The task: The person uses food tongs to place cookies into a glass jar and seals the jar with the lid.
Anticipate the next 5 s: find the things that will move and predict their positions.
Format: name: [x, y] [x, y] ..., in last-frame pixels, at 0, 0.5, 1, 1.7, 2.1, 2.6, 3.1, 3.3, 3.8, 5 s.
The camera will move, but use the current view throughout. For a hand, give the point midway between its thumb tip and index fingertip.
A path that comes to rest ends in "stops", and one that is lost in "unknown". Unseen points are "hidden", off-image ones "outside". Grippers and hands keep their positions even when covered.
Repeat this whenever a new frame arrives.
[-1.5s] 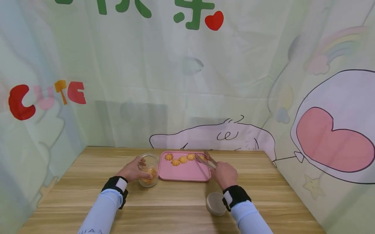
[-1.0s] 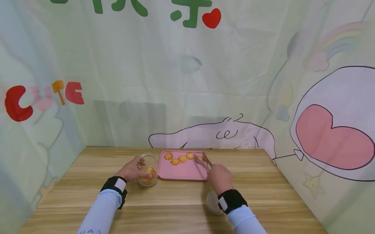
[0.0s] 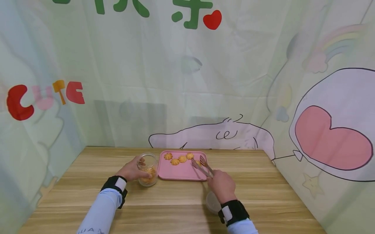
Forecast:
metal food tongs: [204, 168] [203, 168] [201, 166] [198, 162] [194, 158] [186, 155] [176, 155] [171, 156] [160, 162] [180, 160]
golden swirl cookie: [198, 162] [197, 162] [194, 160] [189, 154] [184, 150] [176, 146] [165, 145] [159, 147] [148, 154] hidden
right hand: [215, 179] [214, 176] [212, 175] [209, 170] [206, 167] [198, 164] [188, 163] [184, 164] [175, 168] [191, 169]

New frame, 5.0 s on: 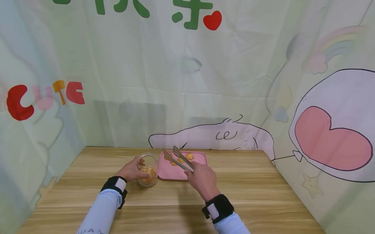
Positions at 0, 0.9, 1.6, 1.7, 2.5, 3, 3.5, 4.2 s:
metal food tongs: [180, 161] [181, 164] [182, 165] [182, 165] [181, 165] [182, 169] stops
right hand: [191, 169] [193, 174] [193, 177] [193, 177] [193, 178] [194, 181] stops

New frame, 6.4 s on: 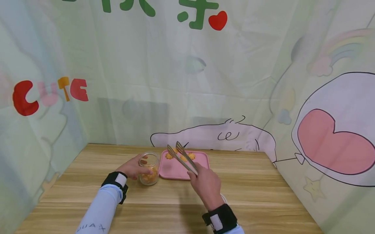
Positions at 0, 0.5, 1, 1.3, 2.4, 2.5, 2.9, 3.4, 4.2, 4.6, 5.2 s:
metal food tongs: [183, 159] [170, 157] [162, 161] [165, 158] [188, 155] [189, 156] [190, 160] [189, 160] [187, 161] [188, 165] [188, 171]
golden swirl cookie: [175, 150] [160, 146] [150, 151] hidden hidden hidden hidden hidden hidden hidden hidden
golden swirl cookie: [183, 159] [183, 159] [183, 159] [183, 159] [183, 159] [183, 159] [183, 159] [183, 159] [184, 158] [184, 161] [182, 166]
right hand: [195, 168] [184, 166] [177, 169] [180, 166] [199, 164] [200, 165] [200, 170] [199, 169] [198, 173] [199, 176] [199, 181]

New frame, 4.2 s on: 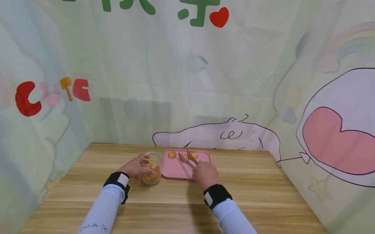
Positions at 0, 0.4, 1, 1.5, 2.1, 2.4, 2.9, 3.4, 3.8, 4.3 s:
metal food tongs: [189, 161] [190, 164] [190, 170] [191, 171] [192, 167] [191, 164] [184, 159] [170, 159] [161, 163] [170, 160]
golden swirl cookie: [186, 158] [186, 160] [184, 166] [184, 165] [184, 161] [182, 156] [173, 149] [158, 150] [149, 157] hidden
right hand: [200, 173] [201, 176] [201, 181] [202, 179] [202, 176] [202, 173] [196, 167] [184, 168] [177, 171] [184, 168]

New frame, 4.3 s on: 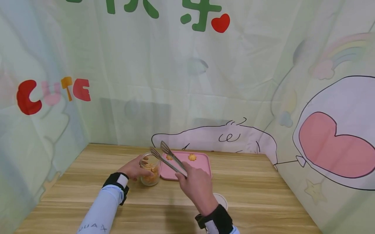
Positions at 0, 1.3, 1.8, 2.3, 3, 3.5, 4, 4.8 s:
metal food tongs: [170, 161] [196, 159] [199, 162] [199, 160] [198, 160] [198, 161] [197, 162] [195, 163]
right hand: [184, 169] [208, 171] [210, 173] [209, 169] [209, 171] [207, 172] stops

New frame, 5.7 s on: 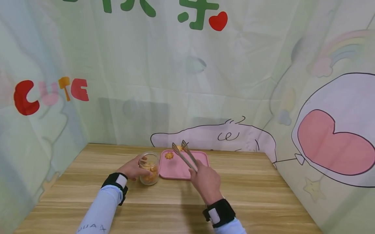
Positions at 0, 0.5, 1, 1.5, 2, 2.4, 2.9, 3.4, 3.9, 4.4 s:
metal food tongs: [186, 157] [175, 155] [164, 160] [163, 163] [172, 158] [176, 157] [181, 160] [181, 163] [176, 160] [176, 160]
golden swirl cookie: [179, 148] [165, 146] [153, 149] hidden hidden hidden hidden hidden hidden hidden
right hand: [197, 165] [187, 164] [178, 168] [177, 171] [185, 165] [188, 165] [192, 169] [191, 172] [186, 168] [186, 169]

